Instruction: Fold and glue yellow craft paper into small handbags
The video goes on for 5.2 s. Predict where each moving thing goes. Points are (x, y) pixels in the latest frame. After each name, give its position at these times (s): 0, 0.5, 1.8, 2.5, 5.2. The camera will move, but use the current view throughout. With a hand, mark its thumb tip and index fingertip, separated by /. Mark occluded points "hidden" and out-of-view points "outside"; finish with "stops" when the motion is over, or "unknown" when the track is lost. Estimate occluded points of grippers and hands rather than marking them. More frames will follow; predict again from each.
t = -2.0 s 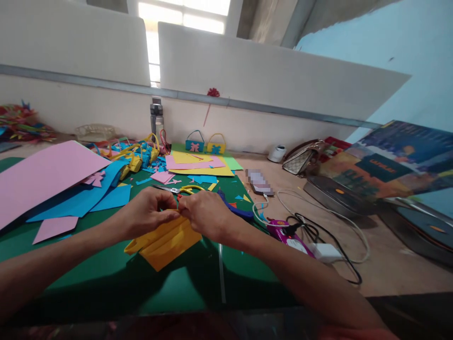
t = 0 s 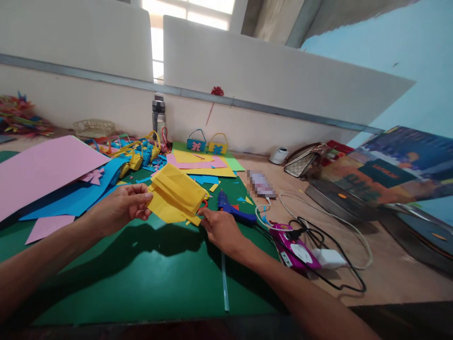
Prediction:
yellow paper handbag: (177, 195) (162, 178) (182, 207) (183, 211) (181, 213)
blue hot glue gun: (231, 208) (223, 210) (245, 191) (197, 236) (199, 232)
yellow-handled craft knife: (193, 223) (191, 237) stops
left hand: (157, 196)/(148, 196) (144, 183)/(141, 184) (161, 202)/(159, 207) (165, 208)/(161, 211) (165, 207)/(160, 212)
right hand: (204, 219)/(200, 216) (218, 200)/(216, 200) (241, 204)/(236, 195) (208, 235)/(197, 222) (219, 232)/(209, 213)

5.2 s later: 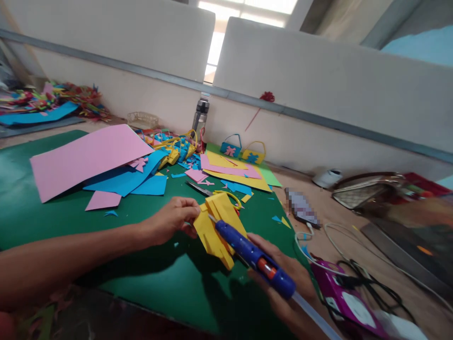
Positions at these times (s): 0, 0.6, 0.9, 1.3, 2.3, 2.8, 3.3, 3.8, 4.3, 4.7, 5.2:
yellow paper handbag: (219, 223) (224, 234) (224, 245) (225, 248) (224, 253) (224, 253) (220, 255) (220, 258) stops
blue hot glue gun: (253, 256) (266, 223) (265, 228) stops
left hand: (205, 211)/(198, 215) (204, 209)/(196, 212) (208, 219)/(197, 223) (207, 221)/(200, 230) (212, 229)/(207, 234) (208, 228)/(205, 230) (207, 229)/(204, 231) (208, 236)/(203, 236) (208, 233)/(205, 241) (207, 237)/(205, 239) (206, 238)/(202, 239)
right hand: (264, 258)/(256, 233) (290, 236)/(271, 216) (274, 229)/(263, 214) (232, 222)/(234, 229) (230, 226)/(231, 235) (230, 223)/(230, 231) (226, 225)/(227, 232) (222, 229)/(224, 236) (226, 229)/(224, 233) (226, 231)/(224, 236) (224, 231)/(224, 237)

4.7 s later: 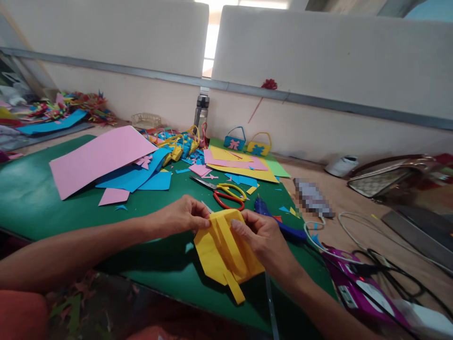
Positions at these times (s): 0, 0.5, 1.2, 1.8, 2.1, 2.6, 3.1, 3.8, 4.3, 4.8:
yellow paper handbag: (226, 247) (224, 248) (226, 247) (226, 245) (222, 224) (221, 204) (222, 199) (224, 200) (228, 209) (221, 214)
left hand: (211, 226)/(209, 228) (210, 227)/(206, 228) (208, 226)/(212, 225) (209, 223)/(207, 226) (206, 210)/(201, 211) (204, 190)/(197, 191) (203, 189)/(198, 189) (207, 194)/(200, 193) (204, 183)/(211, 186) (211, 200)/(208, 188)
right hand: (229, 219)/(228, 225) (227, 220)/(228, 226) (230, 217)/(232, 226) (229, 216)/(232, 225) (243, 205)/(240, 223) (251, 202)/(236, 215) (247, 206)/(236, 213) (244, 224)/(236, 220) (251, 209)/(251, 214) (261, 197)/(245, 196)

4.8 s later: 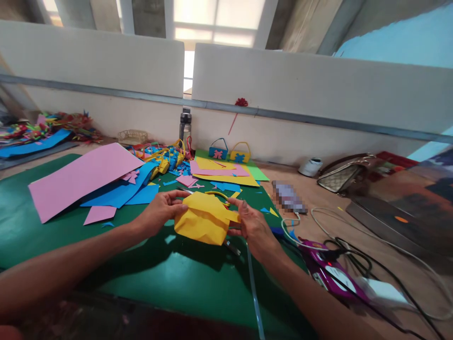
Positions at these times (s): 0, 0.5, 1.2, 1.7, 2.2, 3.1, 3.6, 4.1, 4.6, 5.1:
yellow paper handbag: (204, 218) (201, 217) (197, 216) (201, 259) (200, 274) (209, 283) (210, 283) (209, 275) (208, 277) (210, 286)
left hand: (193, 205)/(192, 195) (191, 201)/(190, 191) (189, 200)/(186, 192) (202, 226)/(201, 221) (204, 239)/(209, 234) (221, 242)/(213, 243) (220, 242)/(214, 247) (214, 236)/(212, 241) (212, 236)/(216, 241) (216, 241)/(217, 249)
right hand: (235, 199)/(225, 199) (229, 216)/(225, 197) (214, 240)/(212, 217) (213, 230)/(209, 217) (210, 231)/(207, 237) (217, 236)/(217, 241) (219, 238)/(217, 242) (217, 232)/(214, 235) (215, 233)/(212, 237) (220, 238)/(214, 245)

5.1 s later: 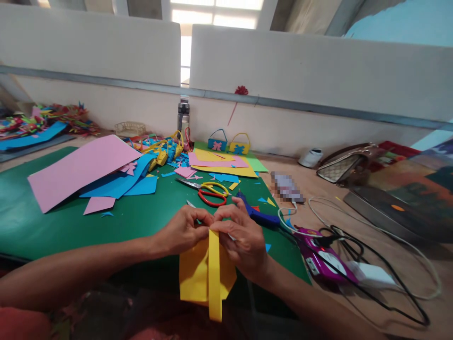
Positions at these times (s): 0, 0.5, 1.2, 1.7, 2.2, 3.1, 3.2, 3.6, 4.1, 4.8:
yellow paper handbag: (207, 269) (207, 273) (203, 267) (199, 272) (194, 238) (210, 212) (210, 212) (208, 211) (206, 210) (199, 204)
left hand: (213, 228)/(214, 236) (214, 227)/(216, 235) (217, 226)/(217, 233) (217, 232)/(215, 240) (200, 210)/(199, 210) (209, 219)/(209, 211) (209, 222)/(210, 217) (207, 216)/(207, 219) (208, 216)/(207, 222) (205, 221)/(203, 227)
right hand: (217, 225)/(211, 232) (218, 224)/(210, 230) (212, 224)/(207, 229) (211, 238)/(205, 249) (218, 216)/(212, 213) (210, 214)/(209, 215) (209, 214)/(209, 216) (209, 215)/(209, 220) (209, 217)/(210, 224) (209, 216)/(210, 226)

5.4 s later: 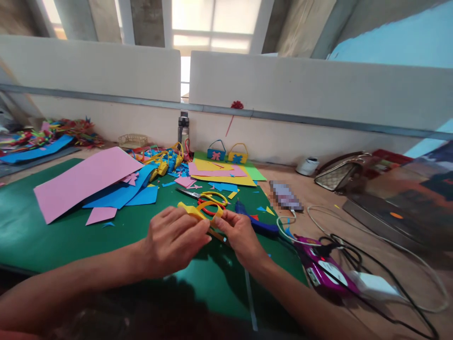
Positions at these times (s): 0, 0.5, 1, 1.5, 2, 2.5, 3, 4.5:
yellow paper handbag: (200, 215) (201, 214) (202, 211) (208, 212) (208, 212) (211, 211) (214, 208) (215, 213)
left hand: (205, 235)/(213, 223) (207, 229)/(207, 231) (203, 233)/(208, 237) (203, 236)/(206, 242) (207, 237)/(209, 243) unknown
right hand: (211, 216)/(211, 221) (207, 223)/(205, 228) (204, 227)/(203, 223) (211, 222)/(212, 222) (214, 218)/(212, 216) (221, 209)/(217, 206) (214, 223)/(215, 213) (228, 220)/(217, 223)

